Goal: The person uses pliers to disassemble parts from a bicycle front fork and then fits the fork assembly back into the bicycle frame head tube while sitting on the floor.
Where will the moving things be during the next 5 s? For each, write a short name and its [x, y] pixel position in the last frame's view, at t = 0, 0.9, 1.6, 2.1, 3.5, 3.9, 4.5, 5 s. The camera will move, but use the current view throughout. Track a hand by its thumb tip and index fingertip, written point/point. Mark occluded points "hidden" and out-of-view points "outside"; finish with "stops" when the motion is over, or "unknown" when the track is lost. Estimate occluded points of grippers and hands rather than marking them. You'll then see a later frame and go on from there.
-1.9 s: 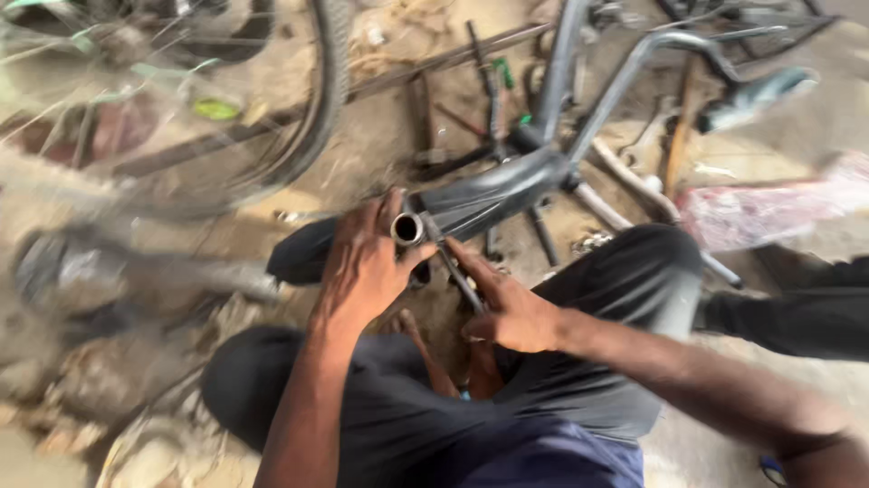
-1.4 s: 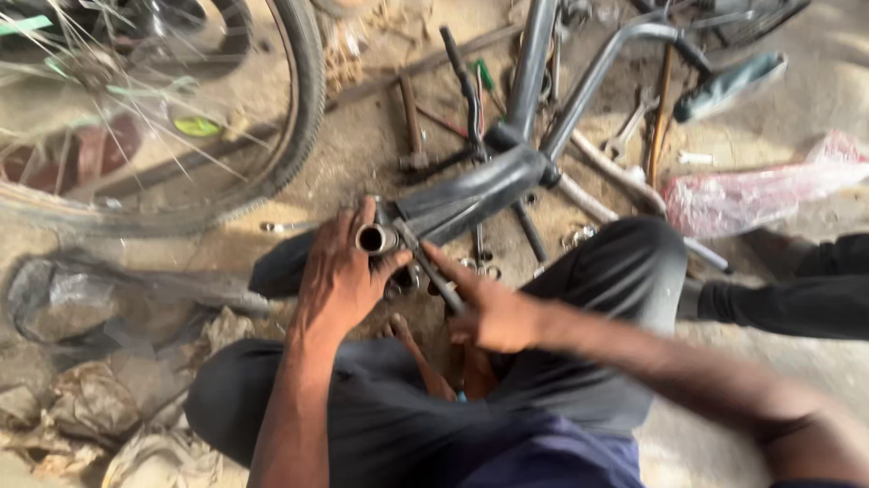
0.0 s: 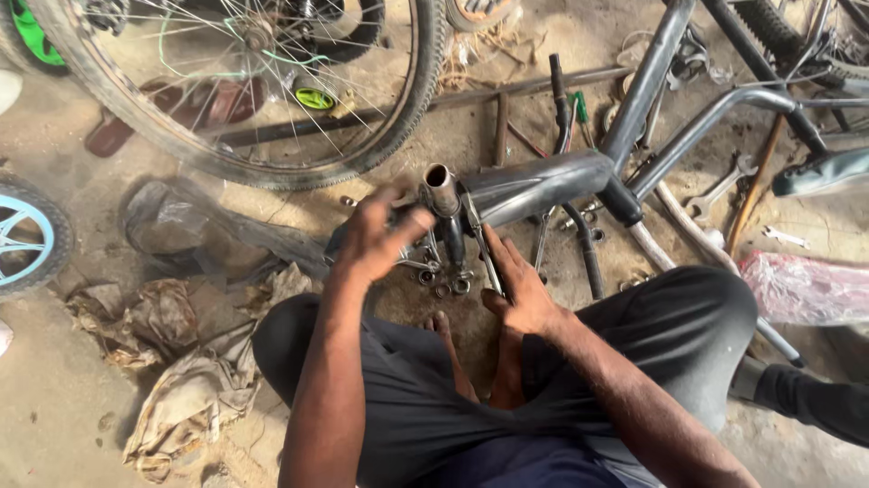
bicycle front fork with black mudguard: [449, 217] [457, 231] [461, 250] [454, 249] [463, 229] [460, 242] [481, 237] [474, 233]
metal pliers: [483, 251] [495, 270] [499, 292] [495, 285] [495, 268] [502, 292] [512, 282] [493, 273]
left hand: [422, 217]/[404, 171] [461, 264]/[444, 216] [459, 281]/[440, 215] [456, 278]/[436, 212] [380, 189]/[378, 151] [409, 198]/[408, 209] [486, 275]/[465, 213] [451, 252]/[455, 215]
right hand: [491, 300]/[489, 226] [501, 321]/[499, 236] [499, 335]/[500, 259] [503, 316]/[498, 255] [504, 328]/[499, 241] [506, 341]/[500, 255] [517, 333]/[514, 249] [487, 331]/[508, 246]

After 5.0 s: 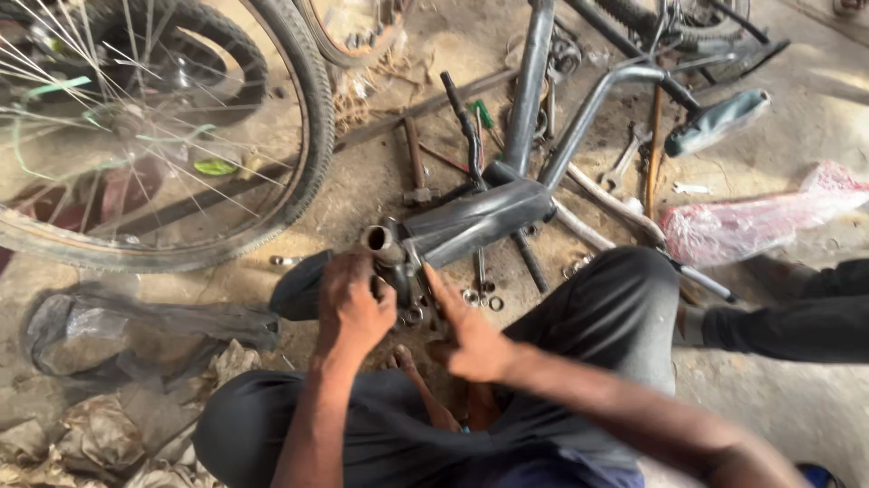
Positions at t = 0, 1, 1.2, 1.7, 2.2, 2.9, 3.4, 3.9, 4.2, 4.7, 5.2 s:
bicycle front fork with black mudguard: [395, 255] [389, 268] [349, 255] [352, 265] [364, 266] [381, 280] [378, 263] [381, 270] stops
metal pliers: [425, 287] [427, 309] [419, 331] [447, 340] [434, 292] [435, 301] [447, 282] [447, 298] [443, 307] [448, 294] [439, 303]
left hand: [379, 280]/[371, 243] [368, 275]/[367, 260] [339, 268]/[333, 254] [331, 269]/[331, 244] [343, 277]/[342, 261] [346, 286]/[353, 264] [395, 290]/[345, 237] [386, 301]/[362, 251] stops
right hand: [436, 346]/[431, 258] [434, 358]/[420, 285] [433, 368]/[422, 314] [475, 382]/[462, 369] [470, 303]/[440, 297] [468, 340]/[450, 296] [480, 322]/[452, 269] [491, 308]/[449, 295] [480, 332]/[439, 331] [495, 324]/[457, 298] [492, 319]/[443, 314]

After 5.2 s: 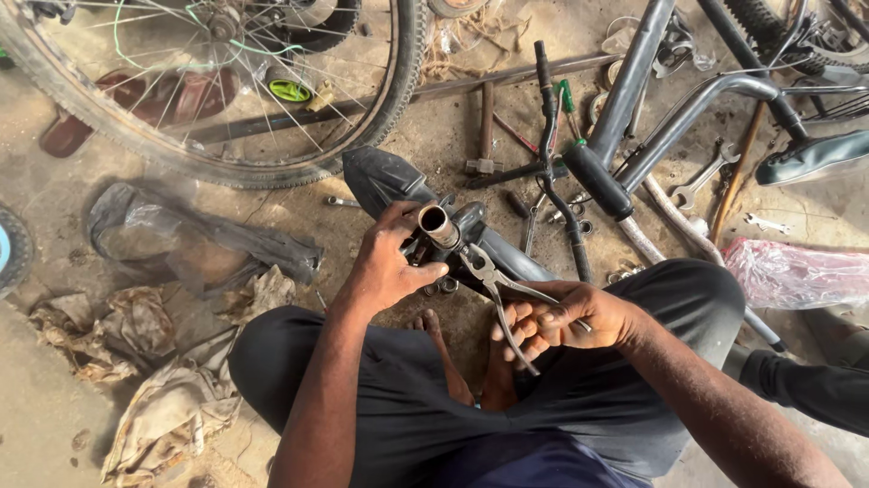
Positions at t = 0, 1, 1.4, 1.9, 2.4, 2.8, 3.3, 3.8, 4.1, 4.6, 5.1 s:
bicycle front fork with black mudguard: [445, 237] [443, 227] [462, 230] [462, 221] stops
left hand: [441, 267]/[435, 209] [447, 258]/[423, 207] [474, 261]/[438, 195] [471, 254]/[434, 194] [468, 249]/[430, 191] stops
right hand: [550, 315]/[495, 296] [511, 237]/[511, 231] [484, 234]/[483, 240] [482, 233]/[498, 227] [489, 236]/[493, 226] [482, 225]/[495, 217] [482, 232]/[491, 222] [480, 226]/[483, 226] [481, 210]/[481, 218] [487, 203]/[478, 200] [489, 211]/[478, 201]

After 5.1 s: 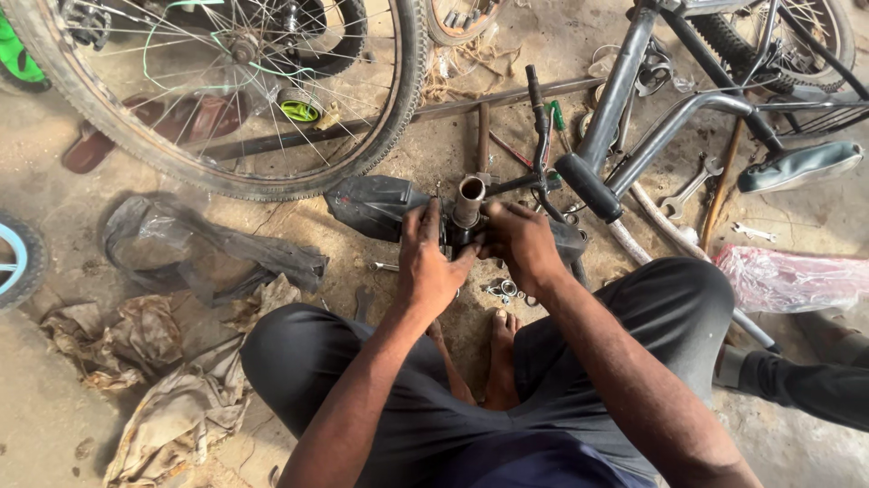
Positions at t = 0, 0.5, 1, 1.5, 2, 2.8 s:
bicycle front fork with black mudguard: [462, 221] [468, 223] [478, 228] [463, 223] [419, 203] [424, 194]
left hand: [476, 246]/[431, 197] [481, 252]/[440, 199] [486, 259]/[449, 202] [475, 249]/[430, 196] [403, 208]/[382, 181] [411, 205]/[398, 177]
right hand: [492, 211]/[481, 204] [500, 215]/[493, 208] [505, 218]/[499, 221] [543, 221]/[528, 215] [470, 249]/[484, 185] [438, 248]/[455, 239]

